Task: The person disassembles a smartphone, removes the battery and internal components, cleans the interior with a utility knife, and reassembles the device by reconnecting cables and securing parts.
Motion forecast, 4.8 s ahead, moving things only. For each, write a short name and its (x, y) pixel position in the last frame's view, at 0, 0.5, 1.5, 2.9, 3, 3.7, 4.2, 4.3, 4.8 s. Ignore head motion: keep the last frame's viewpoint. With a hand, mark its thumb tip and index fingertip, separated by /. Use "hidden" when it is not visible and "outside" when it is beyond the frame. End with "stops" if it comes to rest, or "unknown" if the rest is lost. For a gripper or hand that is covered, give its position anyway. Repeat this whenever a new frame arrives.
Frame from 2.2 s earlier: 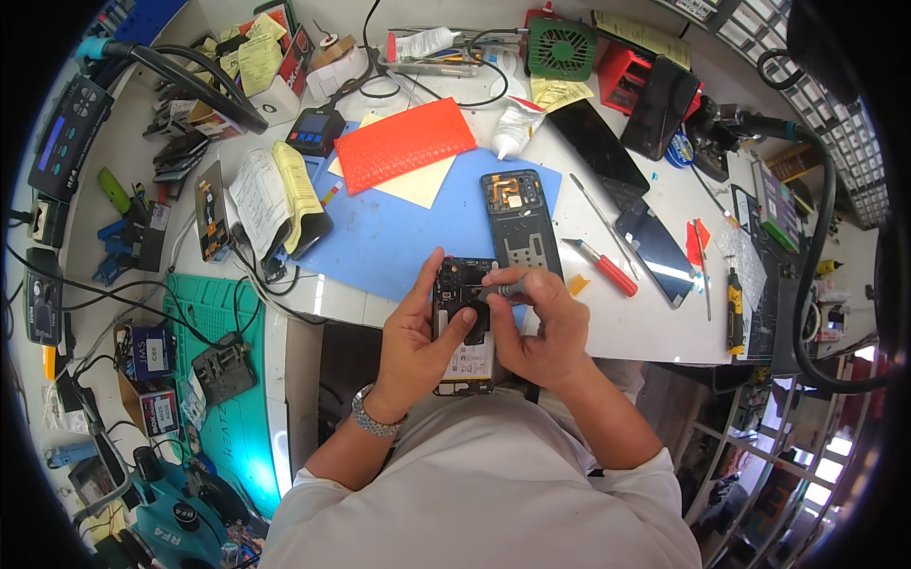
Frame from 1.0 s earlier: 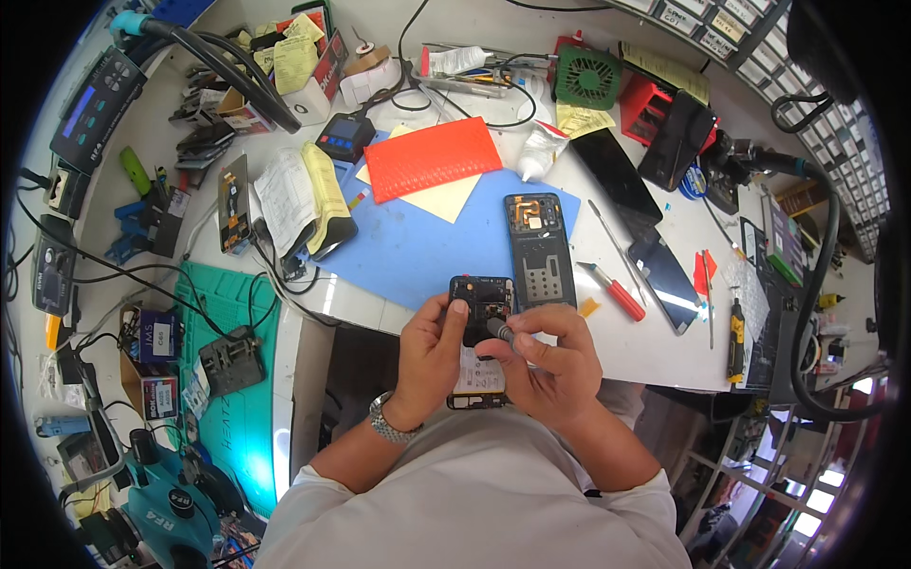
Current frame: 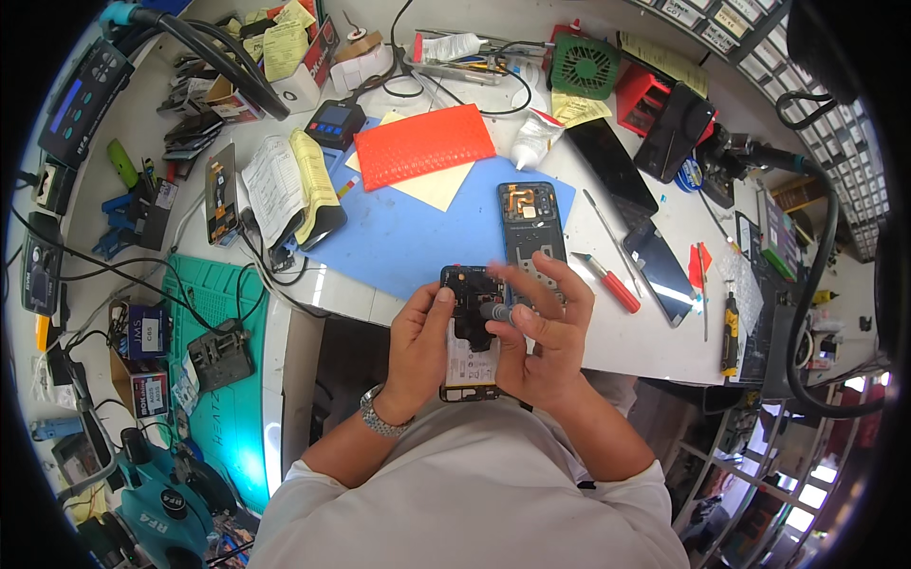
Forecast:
gray precision screwdriver: (495, 312) (495, 311) (535, 267) (498, 269) (490, 267) (508, 251) (505, 259) (504, 252) (578, 225)
left hand: (451, 294)/(467, 285) (469, 310)/(467, 282) stops
right hand: (498, 311)/(515, 306) (503, 317)/(519, 316) (515, 276)/(565, 251) (482, 283)/(491, 258) (488, 279)/(506, 254) (523, 262)/(530, 239) (508, 269)/(523, 237) (512, 265)/(526, 234) (555, 235)/(602, 205)

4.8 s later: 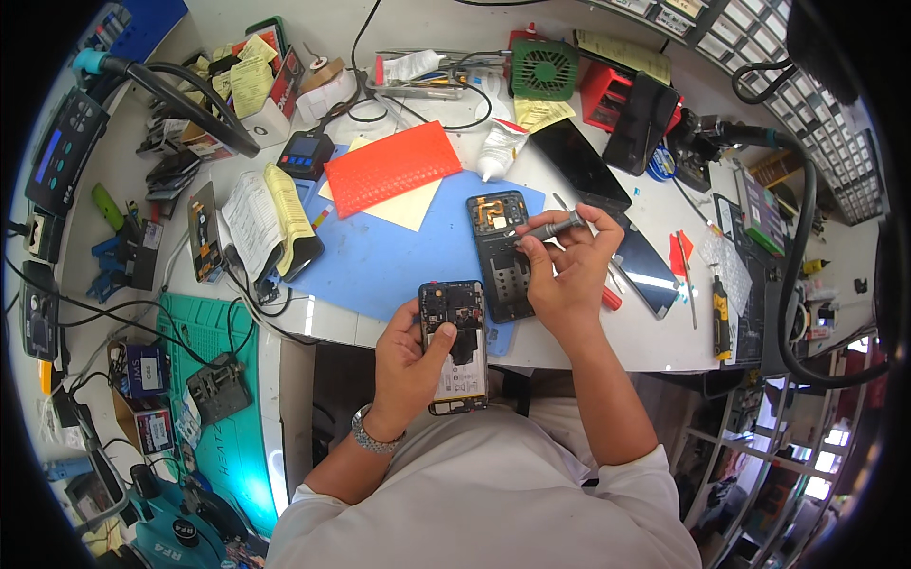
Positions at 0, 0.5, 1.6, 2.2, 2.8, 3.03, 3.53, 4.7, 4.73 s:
gray precision screwdriver: (549, 230) (543, 239) (534, 256) (516, 293) (506, 280) (501, 278) (508, 286) (515, 280) (516, 284)
right hand: (528, 243)/(571, 208) (516, 253)/(565, 214) (504, 266)/(555, 233) (489, 301)/(505, 284) (504, 290)/(516, 274) (504, 294)/(515, 276) (506, 295)/(521, 273) (497, 292)/(524, 271) (499, 293)/(523, 272)

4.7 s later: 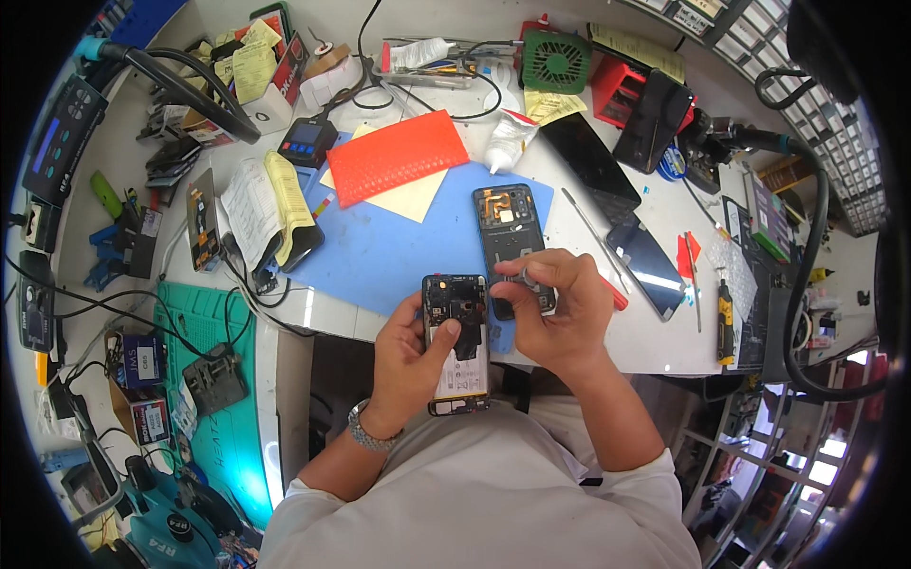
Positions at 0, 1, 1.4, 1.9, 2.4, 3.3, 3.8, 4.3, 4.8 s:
gray precision screwdriver: (522, 276) (536, 240) (529, 241) (511, 269) (521, 283) (479, 298) (467, 304) (438, 315) (435, 339)
left hand: (457, 322)/(449, 291) (453, 321)/(429, 275) (454, 322)/(431, 276) (455, 322)/(456, 301) (457, 324)/(457, 310) (461, 328)/(418, 258) (458, 330)/(418, 256) (457, 331)/(417, 257) (456, 332)/(423, 264)
right hand: (504, 284)/(530, 264) (509, 242)/(558, 214) (506, 240)/(554, 213) (484, 280)/(542, 238) (479, 302)/(549, 263) (450, 318)/(502, 274) (443, 321)/(480, 278) (434, 339)/(429, 326) (438, 343)/(432, 334)

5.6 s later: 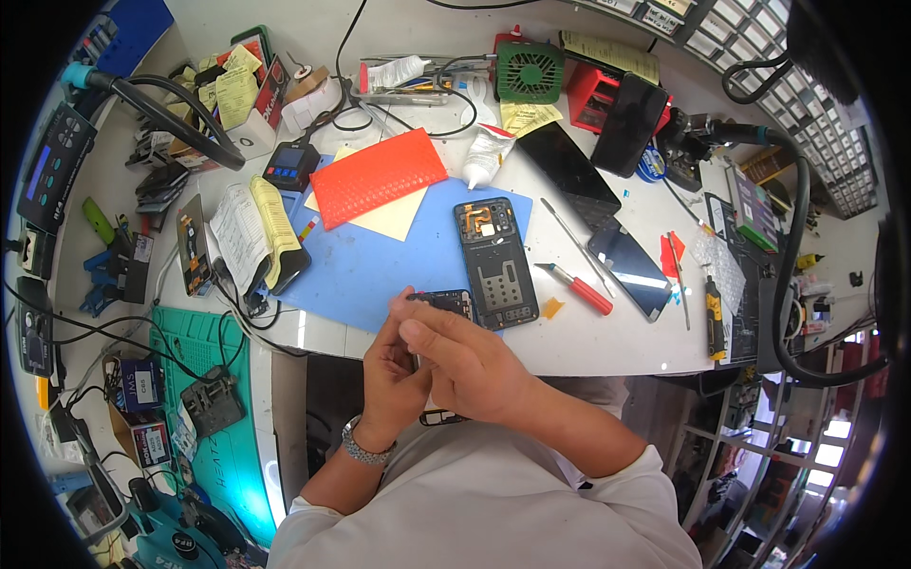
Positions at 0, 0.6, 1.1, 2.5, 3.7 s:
gray precision screwdriver: (416, 346) (416, 346) (420, 340) (519, 226) hidden
right hand: (413, 356)/(406, 334) (415, 357)/(417, 341) (423, 354)/(423, 338) (497, 242)/(537, 203) unknown

